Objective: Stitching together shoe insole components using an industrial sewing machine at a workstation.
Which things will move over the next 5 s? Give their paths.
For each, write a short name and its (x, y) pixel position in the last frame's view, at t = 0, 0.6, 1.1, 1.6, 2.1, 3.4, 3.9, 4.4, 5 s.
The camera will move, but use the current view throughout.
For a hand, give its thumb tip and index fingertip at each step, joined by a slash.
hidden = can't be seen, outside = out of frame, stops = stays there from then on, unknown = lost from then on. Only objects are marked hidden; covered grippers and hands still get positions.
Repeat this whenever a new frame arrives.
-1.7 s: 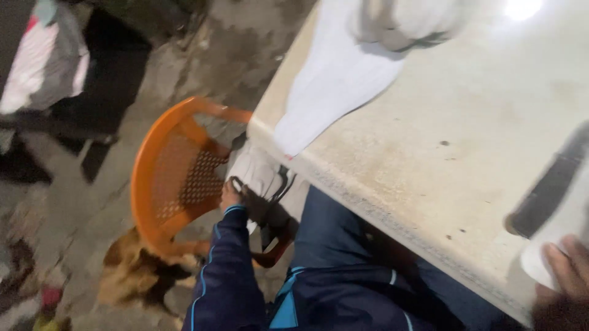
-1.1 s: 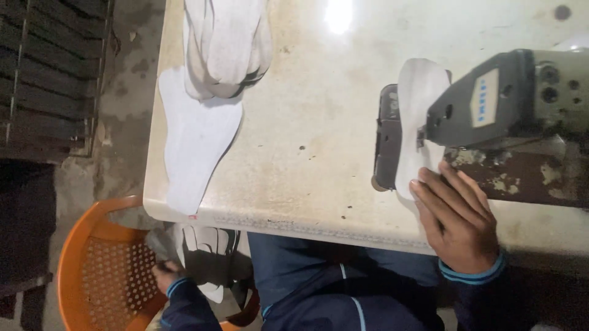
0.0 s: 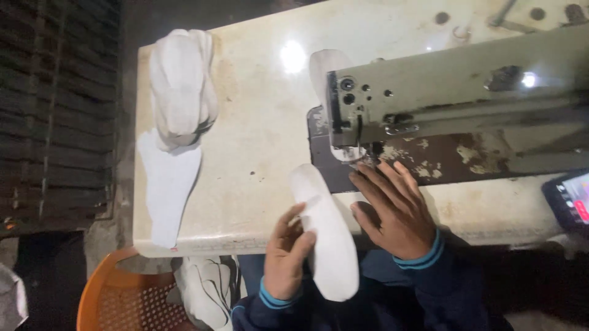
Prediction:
white fabric insole: (327, 103) (327, 103) (327, 103) (325, 75) (275, 91) hidden hidden hidden (170, 84)
white fabric insole: (327, 232) (346, 231) (342, 211) (337, 197) (325, 184) (307, 161) (317, 155) (326, 149) (306, 133)
white fabric insole: hidden hidden hidden hidden hidden hidden (195, 290) (201, 287) (156, 292)
left hand: (312, 235)/(304, 208) (338, 224)/(344, 206) (337, 212)/(342, 190) (321, 131)/(335, 101) (268, 105)/(256, 97) (104, 288)/(74, 294) (217, 300)/(200, 303) (202, 311)/(200, 295) (139, 302)/(123, 289)
right hand: (352, 207)/(352, 176) (370, 195)/(355, 179) (365, 203)/(347, 187) (371, 205)/(344, 189) (362, 215)/(331, 193) (368, 209)/(341, 194) unknown

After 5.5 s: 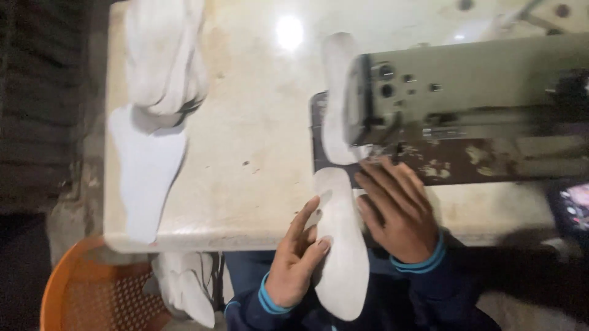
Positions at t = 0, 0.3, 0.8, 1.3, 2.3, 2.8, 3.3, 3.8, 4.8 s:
white fabric insole: (341, 99) (358, 67) (358, 67) (358, 67) (338, 65) (285, 54) (165, 62) stops
white fabric insole: (341, 241) (350, 237) (355, 227) (362, 219) (355, 190) (350, 180) (335, 161) (311, 155) (297, 134)
left hand: (325, 240)/(314, 199) (332, 234)/(330, 201) (336, 227)/(337, 201) (344, 252)/(348, 233) (332, 87)/(320, 77) (251, 45)/(250, 45) (134, 150)/(125, 136) (111, 297)/(86, 306) (198, 294)/(186, 297)
right hand: (359, 200)/(358, 176) (359, 202)/(354, 182) (361, 214)/(350, 187) (368, 196)/(360, 176) (366, 205)/(344, 194) (373, 211)/(347, 196) (362, 209)/(345, 189) (367, 197)/(349, 185) (353, 194)/(352, 173)

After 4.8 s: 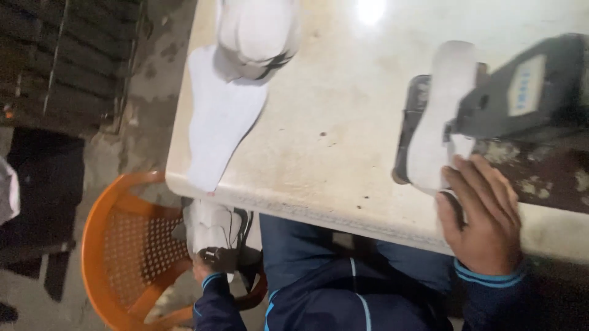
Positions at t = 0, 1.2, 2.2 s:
white fabric insole: (442, 115) (558, 60) (558, 60)
white fabric insole: (207, 234) hidden (418, 246)
right hand: (440, 194)/(445, 172) (442, 200)/(450, 174) (460, 194)/(457, 180)

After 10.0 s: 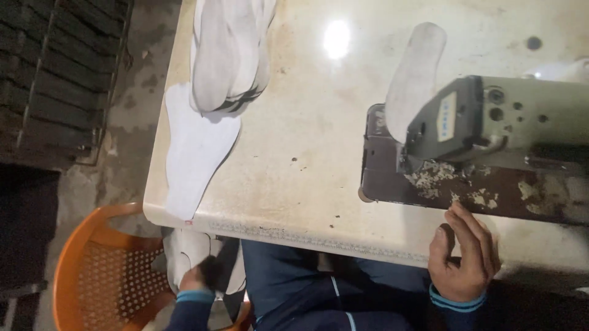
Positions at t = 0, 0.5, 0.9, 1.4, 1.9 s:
white fabric insole: (412, 81) (412, 81) (412, 81) (412, 81) (423, 73)
white fabric insole: (221, 267) (372, 244) (402, 224) (415, 228) (407, 217)
left hand: (216, 276)/(218, 261) (359, 235)/(366, 226) (385, 210)/(394, 196) (374, 186)/(372, 170) (404, 86)/(387, 87)
right hand: (442, 230)/(448, 215) (429, 234)/(436, 213) (414, 231)/(419, 203) (432, 288)/(404, 234) (394, 260)/(401, 226)

